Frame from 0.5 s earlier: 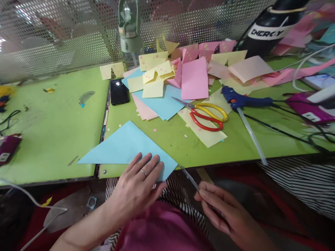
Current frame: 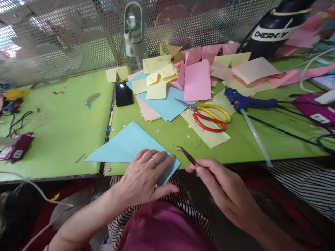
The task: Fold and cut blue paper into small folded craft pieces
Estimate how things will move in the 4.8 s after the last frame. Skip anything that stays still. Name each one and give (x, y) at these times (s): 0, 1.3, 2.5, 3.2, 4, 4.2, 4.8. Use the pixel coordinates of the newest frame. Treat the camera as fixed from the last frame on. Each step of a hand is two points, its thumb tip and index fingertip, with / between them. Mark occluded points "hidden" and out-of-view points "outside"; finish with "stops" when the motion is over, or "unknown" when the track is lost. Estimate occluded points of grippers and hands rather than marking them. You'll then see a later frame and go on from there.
blue paper triangle: (132, 145) (131, 145) (128, 148) (131, 147) (133, 148) (132, 154) (129, 153)
metal tweezers: (191, 158) (180, 174) (192, 155) (196, 173) (193, 176) (191, 183) (174, 179)
left hand: (180, 191)/(173, 156) (163, 169)/(163, 146) (157, 155)/(156, 132) (168, 171)/(171, 156) (170, 180)/(173, 161) (168, 194)/(177, 175) (162, 174)/(149, 142)
right hand: (197, 165)/(189, 166) (192, 168)/(183, 166) (200, 162)/(194, 161) (204, 177)/(202, 191) (201, 180)/(200, 195) (196, 187)/(195, 202) (181, 184)/(181, 198)

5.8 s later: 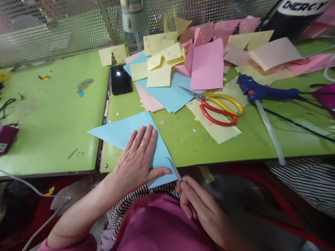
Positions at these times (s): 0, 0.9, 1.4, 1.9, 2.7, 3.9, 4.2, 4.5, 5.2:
blue paper triangle: (136, 138) (132, 132) (131, 133) (136, 139) (140, 145) (140, 146) (143, 147) (143, 153) (145, 157)
metal tweezers: (175, 171) (176, 165) (175, 162) (173, 167) (173, 172) (173, 163) (174, 164) (175, 170) (178, 172)
left hand: (172, 173)/(157, 131) (166, 158)/(151, 124) (166, 160)/(151, 125) (167, 167)/(156, 132) (168, 177)/(160, 141) (160, 172)/(157, 140) (156, 160)/(154, 134) (159, 171)/(157, 141) (162, 179)/(161, 147)
right hand: (182, 182)/(180, 198) (181, 172)/(179, 187) (180, 172)/(178, 187) (181, 175)/(187, 198) (179, 181)/(184, 205) (180, 177)/(189, 194) (178, 174)/(189, 196) (180, 182)/(193, 205) (183, 182)/(189, 203)

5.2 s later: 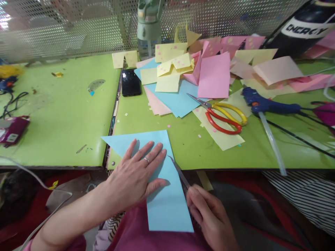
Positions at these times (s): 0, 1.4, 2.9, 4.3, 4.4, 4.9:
blue paper triangle: (151, 158) (152, 164) (151, 168) (157, 178) stops
metal tweezers: (181, 175) (178, 178) (177, 168) (184, 170) (182, 165) (218, 162)
left hand: (167, 180)/(167, 149) (169, 179)/(168, 149) (162, 169)/(169, 136) (174, 186)/(173, 160) (174, 185)/(173, 161) (172, 181)/(173, 160)
right hand: (187, 185)/(191, 205) (178, 188)/(192, 209) (181, 182)/(189, 205) (186, 180)/(190, 201) (187, 176)/(189, 196) (210, 173)/(206, 194)

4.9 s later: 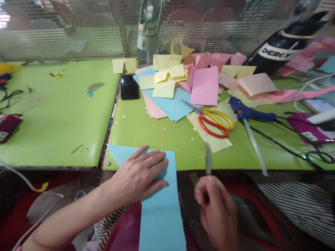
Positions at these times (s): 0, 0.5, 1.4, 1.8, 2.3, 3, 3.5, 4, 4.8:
blue paper triangle: (153, 177) (146, 166) (142, 137) (140, 129) (144, 138) (147, 138) stops
metal tweezers: (208, 162) (184, 123) (178, 123) stops
blue rectangular paper strip: hidden (158, 197) (200, 97) (192, 104) stops
left hand: (167, 180)/(168, 160) (148, 152)/(155, 133) (141, 105)/(140, 111) (135, 101)/(136, 103) (142, 154)/(142, 150) (135, 156)/(139, 155) (133, 152)/(134, 152) (136, 153)/(137, 155) (126, 149)/(124, 152)
right hand: (202, 172)/(198, 192) (193, 124)/(199, 127) (212, 81)/(215, 80) (156, 151)/(153, 135) (175, 153)/(166, 150) (164, 151)/(162, 151) (162, 151)/(160, 150) (159, 150)/(158, 152) (163, 146)/(171, 150)

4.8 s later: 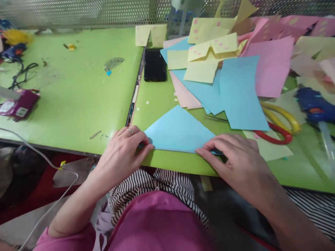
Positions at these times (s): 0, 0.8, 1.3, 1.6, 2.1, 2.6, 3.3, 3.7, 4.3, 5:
left hand: (151, 144)/(147, 146) (140, 142)/(135, 144) (132, 142)/(128, 143) (129, 142)/(126, 142) (119, 148)/(158, 148) (117, 148)/(155, 149) (117, 148)/(156, 149) (132, 159)/(152, 146) (138, 167)/(140, 143) (217, 190)/(205, 148)
right hand: (199, 148)/(206, 153) (198, 150)/(204, 150) (200, 152)/(207, 150) (201, 152)/(209, 150) (208, 146)/(215, 151) (225, 149)/(232, 155) (245, 159)/(209, 148) (233, 166)/(207, 148) (225, 167)/(213, 146) (224, 166)/(207, 148)

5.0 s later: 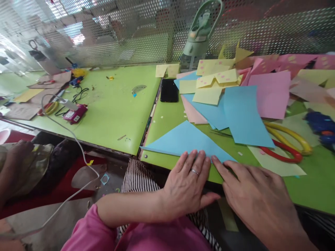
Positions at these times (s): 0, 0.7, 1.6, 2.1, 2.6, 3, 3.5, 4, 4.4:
left hand: (221, 196)/(210, 158) (173, 186)/(164, 149) (169, 157)/(171, 153) (175, 149)/(170, 151) (176, 148)/(171, 148) (173, 152)/(172, 154) (180, 152)/(174, 154) (170, 146)/(165, 148) (160, 146)/(154, 148)
right hand: (228, 176)/(211, 158) (227, 172)/(214, 158) (204, 163)/(202, 159) (201, 153)/(203, 157) (203, 152)/(202, 154) (212, 162)/(208, 160) (208, 157)/(208, 160) (216, 155)/(219, 160) (213, 154)/(219, 161)

